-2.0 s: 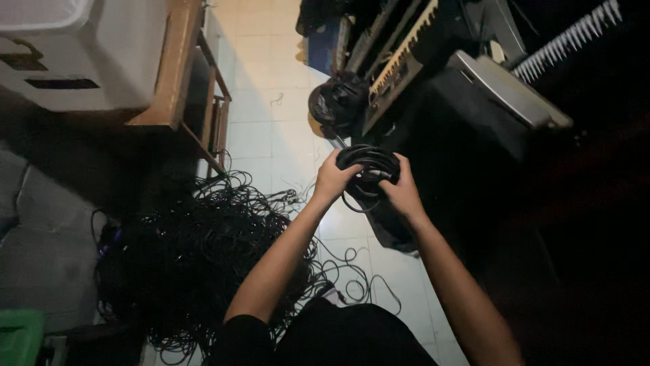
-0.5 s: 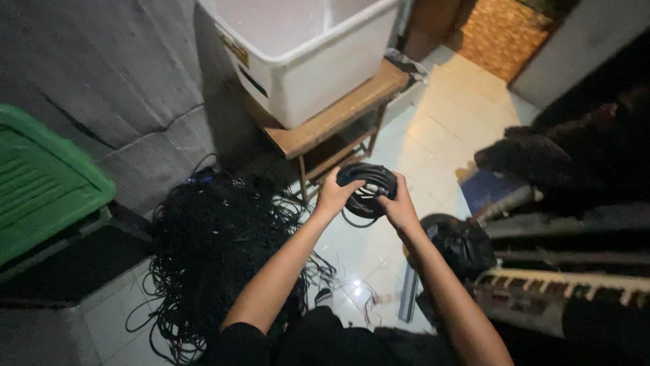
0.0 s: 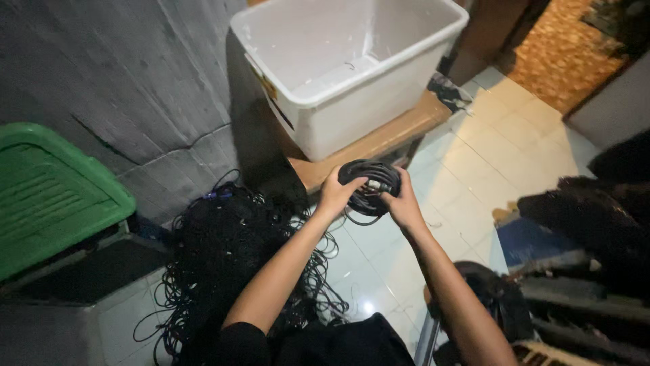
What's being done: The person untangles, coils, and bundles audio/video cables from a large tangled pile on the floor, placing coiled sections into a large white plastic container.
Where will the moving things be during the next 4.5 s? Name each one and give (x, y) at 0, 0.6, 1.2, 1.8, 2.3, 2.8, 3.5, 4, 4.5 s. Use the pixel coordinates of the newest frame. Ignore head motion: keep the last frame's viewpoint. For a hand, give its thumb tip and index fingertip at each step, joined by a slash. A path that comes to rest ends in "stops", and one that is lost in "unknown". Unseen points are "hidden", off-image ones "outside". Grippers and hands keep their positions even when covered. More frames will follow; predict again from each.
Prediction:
coiled black cable bundle: (369, 187) (365, 95) (348, 34) (331, 40) (326, 51) (312, 47) (298, 63) (291, 64) (291, 59)
left hand: (364, 178)/(356, 166) (357, 80)/(344, 85) (338, 22)/(324, 38) (322, 31)/(310, 46) (318, 43)/(317, 51) (303, 34)/(298, 42) (284, 55)/(275, 65) (282, 54)/(269, 65) (278, 39)/(275, 51)
right hand: (382, 195)/(391, 167) (381, 89)/(385, 70) (362, 25)/(360, 18) (341, 25)/(341, 25) (333, 39)/(334, 41) (318, 38)/(319, 37) (301, 50)/(302, 52) (298, 57)/(295, 54) (295, 55)/(294, 52)

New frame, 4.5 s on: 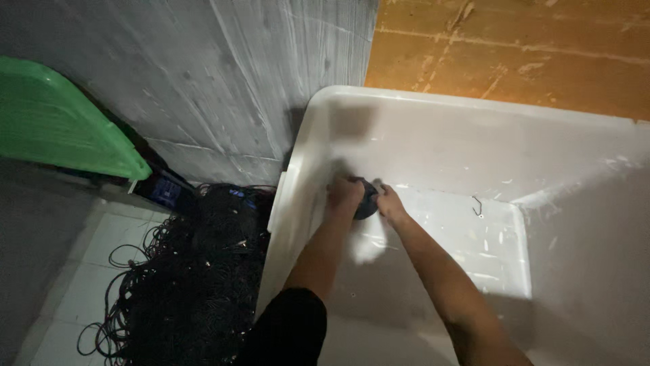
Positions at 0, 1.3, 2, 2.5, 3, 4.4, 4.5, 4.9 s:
coiled black cable bundle: (364, 198) (348, 309) hidden hidden hidden hidden hidden hidden
left hand: (356, 181)/(346, 185) (153, 269)/(141, 251) outside outside outside outside outside outside
right hand: (373, 198)/(381, 184) (160, 265)/(158, 252) outside outside outside outside outside outside

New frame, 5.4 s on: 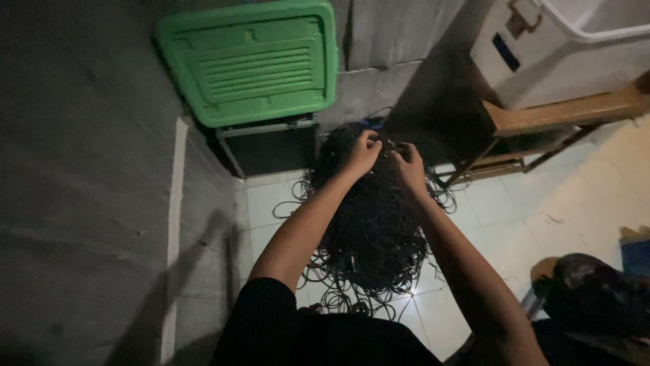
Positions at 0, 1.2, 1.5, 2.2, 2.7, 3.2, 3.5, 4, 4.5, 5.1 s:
long black cable: hidden hidden hidden hidden (378, 196) (378, 197) (382, 192) (397, 165) (418, 129) (421, 151)
left hand: (380, 142)/(376, 134) (381, 153)/(383, 148) (378, 168)/(379, 162) (380, 193)/(380, 189) (376, 196)/(375, 191) (379, 194)/(380, 194) (382, 188)/(385, 188) (401, 140)/(406, 142) (425, 80)/(429, 76) (407, 173)/(417, 178)
right hand: (395, 155)/(397, 148) (394, 167)/(403, 162) (393, 183)/(402, 180) (385, 199)/(393, 194) (377, 199)/(383, 194) (373, 197)/(380, 194) (375, 197)/(382, 195) (384, 188)/(391, 185) (409, 163)/(405, 168) (434, 123)/(429, 128)

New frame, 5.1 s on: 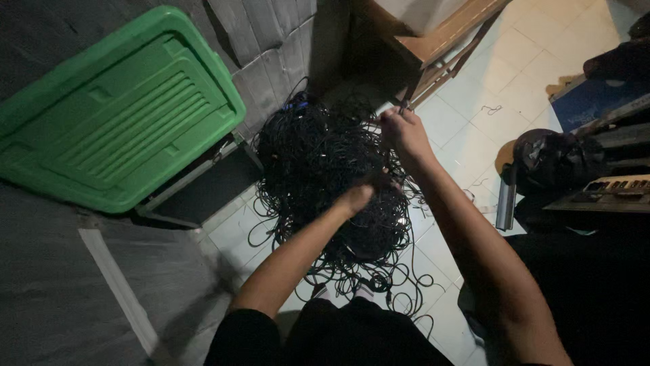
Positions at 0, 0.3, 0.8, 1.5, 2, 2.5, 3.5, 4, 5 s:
long black cable: (387, 147) (385, 161) (353, 122) (412, 172) (404, 152) (361, 146) (404, 114) (374, 159) (387, 158)
left hand: (381, 178)/(395, 176) (388, 172)/(387, 186) (324, 34)/(337, 51) (373, 159)/(367, 148) (383, 177)/(386, 181) (343, 95)/(361, 107) (382, 167)/(386, 168) (373, 144)/(377, 155) (389, 162)/(397, 142)
right hand: (389, 110)/(385, 118) (396, 122)/(374, 138) (373, 199)/(361, 216) (421, 147)/(405, 170) (405, 134)/(395, 139) (369, 187)/(371, 188) (408, 101)/(392, 111) (381, 165)/(375, 159) (386, 159)/(386, 152)

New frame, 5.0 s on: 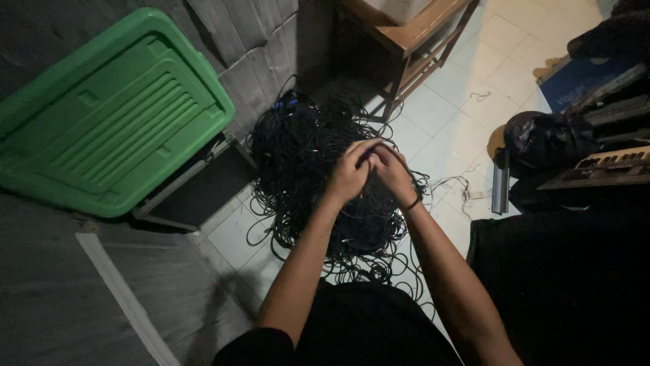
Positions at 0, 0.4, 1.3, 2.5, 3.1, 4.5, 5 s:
long black cable: (372, 153) (390, 152) (434, 133) (387, 145) (407, 124) (342, 136) (377, 157)
left hand: (372, 156)/(378, 136) (359, 173)/(365, 138) (372, 200)/(378, 186) (374, 170)/(374, 167) (377, 197)/(377, 201) (306, 93)/(319, 118) (365, 138)/(374, 145)
right hand: (371, 154)/(372, 146) (370, 153)/(365, 153) (422, 121)/(412, 140) (392, 132)/(385, 147) (440, 83)/(415, 91) (377, 173)/(375, 182) (384, 152)/(374, 164)

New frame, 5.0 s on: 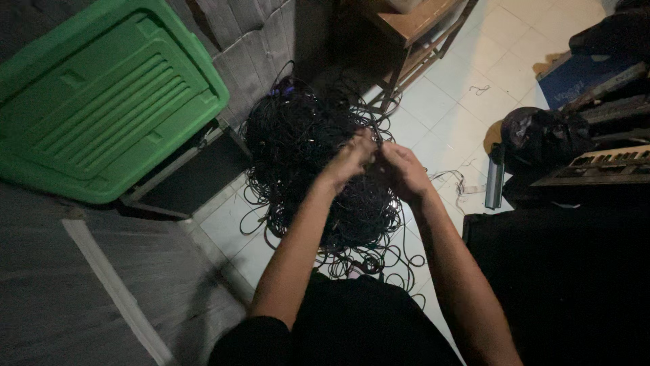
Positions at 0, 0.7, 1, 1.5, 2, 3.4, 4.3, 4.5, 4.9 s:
long black cable: (377, 150) (280, 81) (261, 80) (387, 157) (375, 169) (395, 144) (418, 119) (411, 119) (376, 158)
left hand: (365, 131)/(373, 138) (262, 64)/(284, 72) (249, 66)/(273, 63) (382, 150)/(388, 143) (390, 123)/(374, 142) (365, 123)/(355, 139) (375, 148)/(363, 171) (374, 149)/(365, 157) (368, 121)/(358, 136)
right hand: (384, 145)/(374, 157) (366, 205)/(363, 204) (382, 200)/(380, 209) (376, 166)/(370, 165) (371, 178)/(369, 195) (371, 141)/(370, 145) (385, 103)/(381, 105) (377, 108)/(383, 105) (375, 145)/(359, 176)

